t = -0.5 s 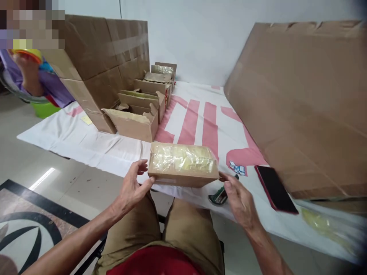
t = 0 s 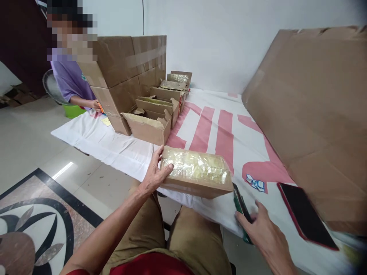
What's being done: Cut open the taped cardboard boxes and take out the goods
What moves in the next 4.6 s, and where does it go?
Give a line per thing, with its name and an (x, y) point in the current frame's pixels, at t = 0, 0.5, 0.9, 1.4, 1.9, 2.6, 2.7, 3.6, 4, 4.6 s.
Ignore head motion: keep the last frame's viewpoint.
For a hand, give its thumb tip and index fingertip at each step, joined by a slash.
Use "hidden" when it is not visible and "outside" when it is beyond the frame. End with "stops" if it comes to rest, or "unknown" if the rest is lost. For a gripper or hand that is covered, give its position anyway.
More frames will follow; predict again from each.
small cardboard box with yellowish tape: (196, 173) (197, 172) (192, 173) (191, 174) (194, 172) (196, 174) (195, 174) (191, 180) (191, 181) (193, 176)
green utility knife: (241, 209) (241, 181) (188, 159) (185, 160) (238, 167) (244, 194) (239, 196) (246, 204) (250, 209) (250, 209)
left hand: (172, 163)/(164, 145) (168, 170)/(172, 151) (167, 172)/(171, 149) (166, 172)/(170, 150) (164, 172)/(168, 151) (165, 170)/(160, 155) (166, 173)/(161, 161) (164, 177)/(158, 178) (164, 180)/(158, 182) (165, 180)/(161, 181)
right hand: (238, 208)/(249, 203) (231, 182)/(225, 175) (193, 163)/(189, 161) (203, 162)/(201, 167) (256, 166)/(252, 174) (247, 198)/(241, 191) (243, 197)/(239, 191) (222, 192)/(209, 186) (203, 166)/(199, 156) (193, 167)/(192, 165)

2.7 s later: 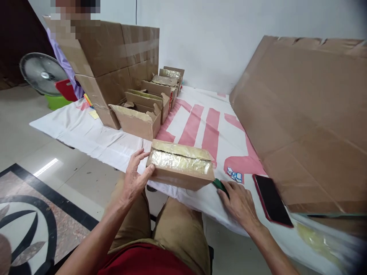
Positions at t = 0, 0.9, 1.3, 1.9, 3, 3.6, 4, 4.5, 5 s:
small cardboard box with yellowish tape: (181, 165) (177, 171) (177, 172) (180, 167) (191, 159) stops
green utility knife: (220, 186) (226, 190) (229, 193) stops
white Super Meal snack pouch: hidden (177, 162) (177, 162) (175, 158) (181, 154) (130, 94) (87, 124) (134, 131) (133, 131)
left hand: (153, 164)/(149, 153) (151, 168)/(145, 168) (151, 170)/(145, 172) (152, 171)/(148, 171) (135, 176)/(125, 125) (75, 121)/(86, 98) (63, 138)/(63, 129) (120, 135)/(122, 131) (118, 141)/(120, 134)
right hand: (223, 186)/(221, 182) (202, 179)/(192, 175) (189, 158)/(187, 149) (180, 159)/(180, 158) (191, 142)/(200, 145) (158, 118)/(173, 99) (111, 140)/(116, 129) (141, 139)/(145, 136) (140, 154)/(144, 145)

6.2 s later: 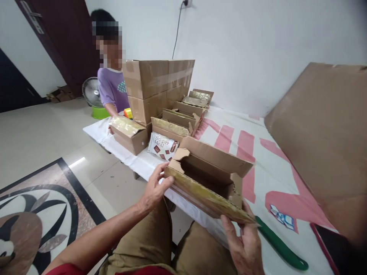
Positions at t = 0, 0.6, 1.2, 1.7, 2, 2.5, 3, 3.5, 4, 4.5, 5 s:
small cardboard box with yellowish tape: (209, 182) (163, 156) (166, 158) (158, 155) (156, 156) (155, 157) (156, 152) (160, 146) (171, 137) stops
left hand: (172, 176)/(171, 164) (137, 154)/(140, 152) (137, 143)/(140, 136) (134, 144)/(133, 134) (135, 168)/(128, 155) (156, 184)/(151, 184) (156, 175)/(151, 178) (160, 168)/(153, 171) (173, 153)/(167, 156) (172, 154)/(167, 157) (169, 151)/(163, 154)
right hand: (223, 213)/(234, 196) (176, 181)/(188, 166) (173, 183)/(188, 169) (166, 180)/(182, 166) (164, 187)/(182, 167) (178, 159)/(177, 158) (181, 159)/(178, 157) (167, 176)/(177, 157) (176, 173)/(181, 159) stops

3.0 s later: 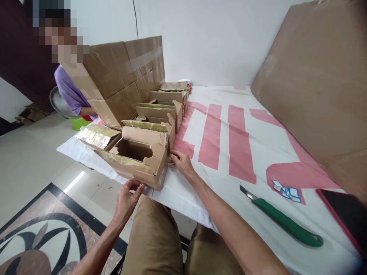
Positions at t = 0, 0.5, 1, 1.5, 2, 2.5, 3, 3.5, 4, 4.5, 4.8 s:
small cardboard box with yellowish tape: (138, 157) (140, 150) (151, 136) (152, 134) (151, 135) (158, 128) (157, 124) stops
small cardboard box with yellowish tape: (99, 138) (99, 138) (99, 138) (99, 138) (99, 138) (99, 138) (99, 138) (109, 141) (138, 160) (176, 172) (184, 177)
green utility knife: (282, 218) (282, 218) (282, 218) (282, 218) (282, 218) (282, 218) (282, 218) (282, 218) (282, 218) (282, 218) (273, 212)
left hand: (144, 184)/(141, 187) (148, 174)/(141, 179) (159, 152)/(153, 157) (159, 153)/(154, 158) (155, 151)/(150, 155) (161, 143)/(156, 146) (158, 155)/(157, 153) (78, 132)/(78, 134) (107, 161)/(109, 162) (151, 172)/(147, 169) (158, 178)/(154, 174)
right hand: (170, 156)/(166, 155) (157, 179)/(164, 156) (168, 173)/(170, 156) (169, 173)/(169, 158) (169, 173)/(168, 158) (170, 173)/(169, 158) (169, 169)/(167, 161) (129, 160)/(130, 147) (154, 171)/(158, 155) (245, 199)/(232, 187) (259, 207)/(251, 197)

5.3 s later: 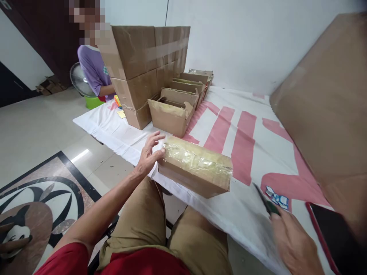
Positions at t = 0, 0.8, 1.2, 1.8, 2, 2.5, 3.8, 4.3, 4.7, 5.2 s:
green utility knife: (269, 205) (188, 149) (182, 148) (218, 161) (239, 167) (220, 162) (256, 207) stops
left hand: (165, 149)/(165, 138) (166, 154)/(174, 142) (166, 154)/(175, 141) (165, 153)/(174, 141) (165, 153)/(173, 141) (165, 153)/(173, 141) (167, 157)/(161, 143) (166, 157)/(159, 143) (166, 155)/(160, 139) (166, 158)/(168, 140)
right hand: (273, 214)/(264, 204) (191, 151)/(193, 153) (185, 150)/(189, 152) (229, 164)/(232, 172) (249, 168)/(256, 180) (226, 164)/(230, 170) unknown

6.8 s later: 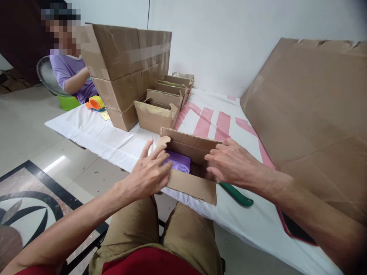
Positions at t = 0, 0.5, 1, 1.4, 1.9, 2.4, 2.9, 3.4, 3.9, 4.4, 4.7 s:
small cardboard box with yellowish tape: (189, 167) (185, 165) (185, 170) (186, 162) (186, 162) (186, 162) (186, 162) (186, 162) (189, 163) (141, 135) (139, 136)
purple tissue pack: (178, 162) (175, 160) (181, 154) (196, 154) (271, 83) (134, 79) (140, 128) (149, 129) (148, 129) hidden hidden
left hand: (165, 171)/(174, 168) (166, 174)/(157, 148) (163, 167)/(156, 144) (172, 139)/(174, 147) (201, 114)/(200, 60) (114, 102)/(114, 64) (132, 135)/(134, 121) (142, 136)/(144, 124) (159, 177)/(156, 157) (126, 141)/(123, 140) (125, 152)/(113, 143)
right hand: (211, 166)/(214, 167) (190, 165)/(187, 164) (211, 147)/(209, 153) (250, 146)/(238, 155) (276, 111)/(304, 46) (160, 98)/(171, 42) (154, 131)/(153, 125) (157, 123)/(159, 123) (224, 165)/(219, 170) (166, 139)/(160, 136) (170, 150)/(166, 147)

